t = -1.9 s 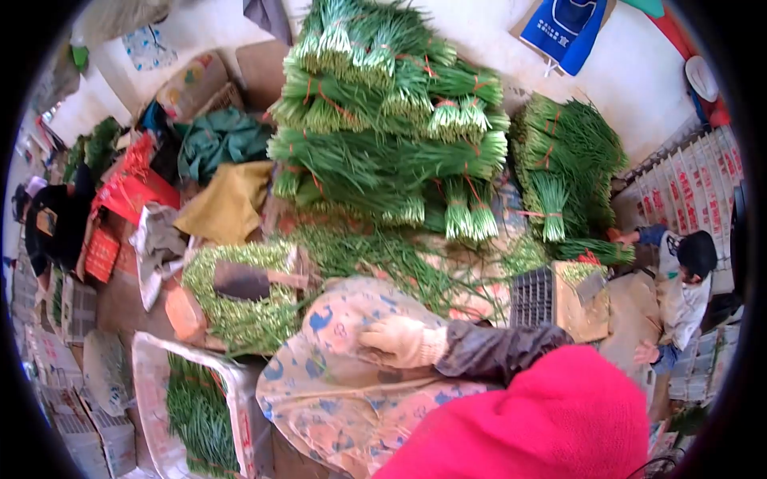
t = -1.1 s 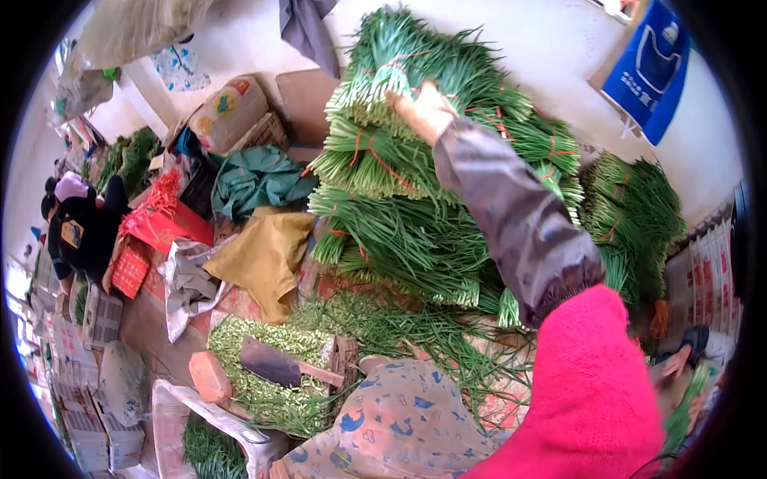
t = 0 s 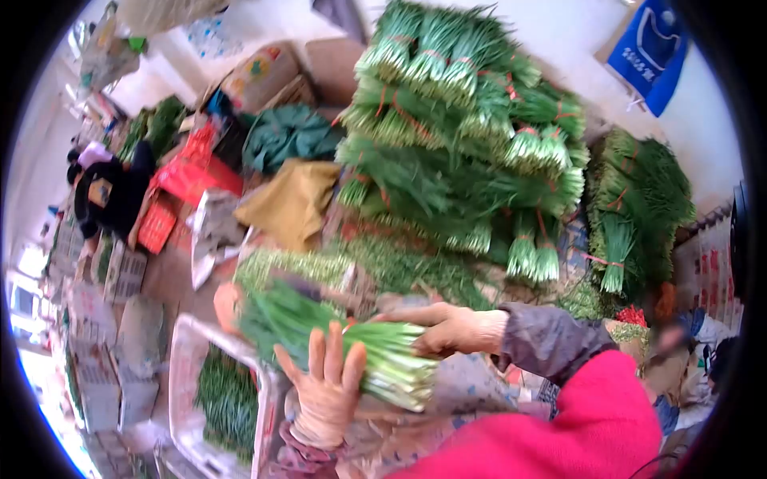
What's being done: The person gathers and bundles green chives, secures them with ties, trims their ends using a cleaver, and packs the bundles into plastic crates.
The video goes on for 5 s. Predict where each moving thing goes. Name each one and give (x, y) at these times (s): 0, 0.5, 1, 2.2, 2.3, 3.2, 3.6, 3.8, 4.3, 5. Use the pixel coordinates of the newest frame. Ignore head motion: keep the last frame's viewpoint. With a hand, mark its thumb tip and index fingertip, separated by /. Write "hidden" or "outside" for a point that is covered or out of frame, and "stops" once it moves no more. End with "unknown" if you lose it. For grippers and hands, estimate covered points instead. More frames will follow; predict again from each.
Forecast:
tied bundle of green chives: (336, 341) (258, 366) (277, 354) (281, 359) (280, 370) (285, 378) (189, 415) (237, 422) (279, 443) (318, 418)
left hand: (368, 372)/(350, 343) (277, 380)/(234, 350) (312, 334)/(268, 309) (317, 317)/(289, 312) (313, 316)/(292, 313) (309, 322)/(284, 311) (248, 421)/(170, 401) outside outside (307, 442)/(289, 432)
right hand: (412, 345)/(380, 315) (335, 321)/(337, 302) (332, 297)/(327, 284) (337, 300)/(341, 295) (329, 299)/(336, 293) (319, 300)/(324, 289) (283, 386)/(283, 396) (275, 357)/(250, 374) (284, 433)/(277, 436) (339, 382)/(334, 382)

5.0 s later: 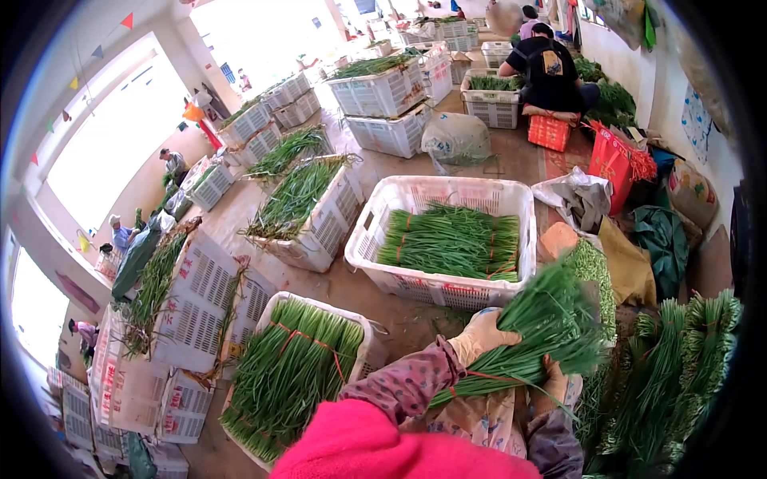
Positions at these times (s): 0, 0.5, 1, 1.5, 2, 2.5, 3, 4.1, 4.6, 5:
tied bundle of green chives: (521, 345) (519, 339) (501, 333) (490, 337) (495, 339) (499, 341) (498, 340) (508, 340) (518, 346) (531, 356)
left hand: (516, 340)/(512, 320) (502, 326)/(503, 316) (490, 318)/(490, 312) (483, 315)/(484, 309) (488, 316)/(489, 310) (492, 319)/(492, 312) (490, 318)/(493, 311) (498, 320)/(498, 313) (513, 345)/(507, 322) (521, 357)/(512, 335)
right hand: (551, 358)/(545, 352) (557, 354)/(548, 352) (601, 361)/(601, 359) (607, 363)/(605, 358) (504, 385)/(511, 381) (555, 380)/(556, 379) (570, 370)/(572, 362) (593, 366)/(597, 354) (528, 377)/(537, 352) (552, 316)/(564, 294)

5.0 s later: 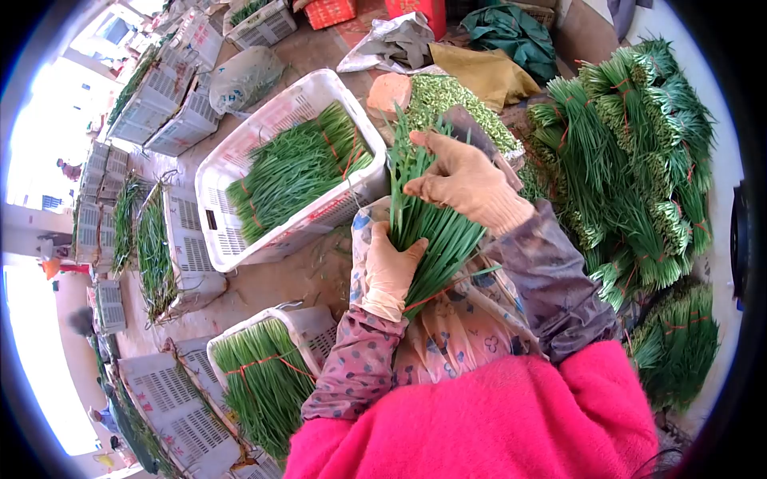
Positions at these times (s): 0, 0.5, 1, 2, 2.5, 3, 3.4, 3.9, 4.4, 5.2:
tied bundle of green chives: (434, 234) (439, 228) (437, 234) (370, 220) (371, 234) (366, 229) (436, 248) (446, 252) (429, 249) (428, 246)
left hand: (423, 242)/(396, 227) (429, 246)/(407, 231) (430, 236)/(388, 198) (344, 232)/(338, 222) (339, 229)/(335, 219) (337, 229)/(335, 218) (413, 294)/(414, 251) (421, 275)/(400, 208) (408, 248)/(399, 226) (421, 252)/(396, 222)
right hand: (413, 189)/(414, 150) (428, 188)/(428, 186) (514, 143)/(512, 131) (418, 257)/(402, 244) (430, 265)/(410, 223) (399, 266)/(373, 220) (448, 272)/(432, 237) (478, 231)/(473, 195) (523, 259)/(517, 245) (471, 257)/(475, 255)

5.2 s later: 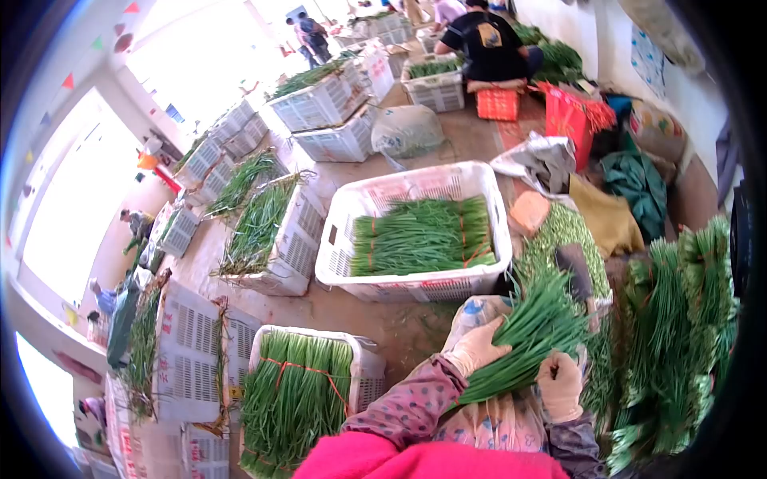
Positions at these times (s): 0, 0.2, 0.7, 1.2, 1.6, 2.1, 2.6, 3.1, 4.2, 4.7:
tied bundle of green chives: (515, 347) (521, 346) (512, 343) (510, 341) (510, 338) (512, 351) (519, 358) hidden (499, 366) (498, 363)
left hand: (509, 349)/(500, 319) (508, 350)/(499, 316) (493, 331)/(491, 317) (494, 328)/(495, 313) (497, 330)/(496, 315) (506, 342)/(497, 320) (511, 366)/(509, 323) (479, 327)/(479, 311) (459, 387)/(464, 337) (451, 411)/(454, 355)
right hand: (545, 366)/(548, 366) (592, 335)/(596, 330) (503, 380)/(518, 356) (507, 377)/(519, 354) (509, 375)/(520, 352) (523, 368)/(539, 335) (537, 368)/(542, 347) (515, 380)/(516, 356) (553, 357)/(565, 342) (546, 349)/(560, 318)

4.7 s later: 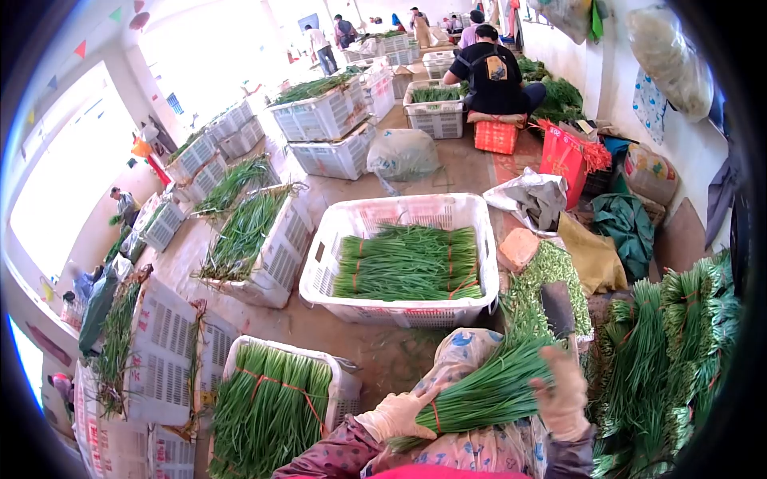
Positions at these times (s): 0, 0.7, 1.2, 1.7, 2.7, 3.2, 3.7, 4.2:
tied bundle of green chives: (482, 395) (478, 406) (471, 408) (447, 354) (401, 351) (399, 354) (400, 353) (419, 338)
left hand: (432, 439)/(437, 384) (407, 435)/(399, 379) (401, 439)/(400, 408) (382, 354)/(399, 330) (334, 356)/(347, 331) (352, 367)/(362, 337) (372, 355)/(374, 331) (408, 373)/(421, 319)
right hand: (531, 384)/(546, 356) (497, 423)/(496, 382) (484, 428)/(497, 408) (452, 398)/(452, 364) (514, 369)/(516, 356) (460, 377)/(466, 355) (485, 361)/(494, 339) (473, 383)/(465, 343)

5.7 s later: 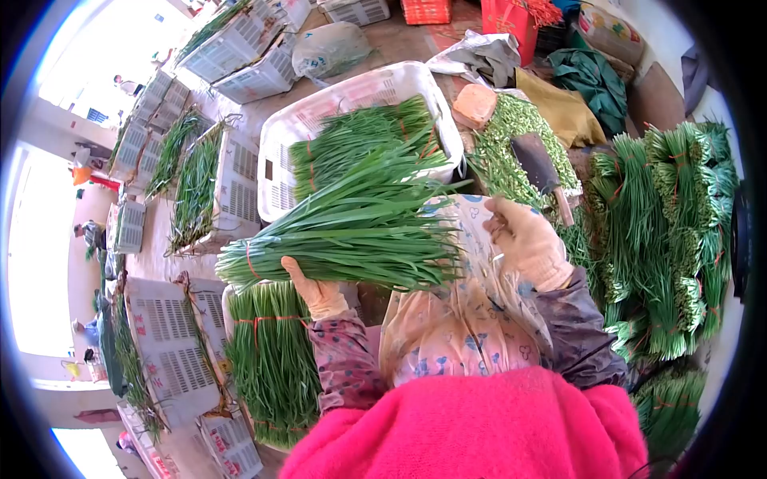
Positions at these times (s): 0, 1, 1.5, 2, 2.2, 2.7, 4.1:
tied bundle of green chives: (348, 234) (351, 234) (341, 232) (331, 234) (331, 236) (326, 236) (346, 206)
left hand: (283, 262)/(294, 233) (294, 265)/(300, 236) (311, 253)/(321, 229) (299, 252)/(305, 231) (299, 251)/(304, 231) (323, 252)/(310, 232) (380, 285)/(364, 201)
right hand: (486, 231)/(486, 210) (429, 247)/(434, 229) (467, 214)/(470, 216) (540, 180)/(541, 162) (502, 208)/(506, 173) (472, 249)/(466, 226) (424, 292)/(409, 200)

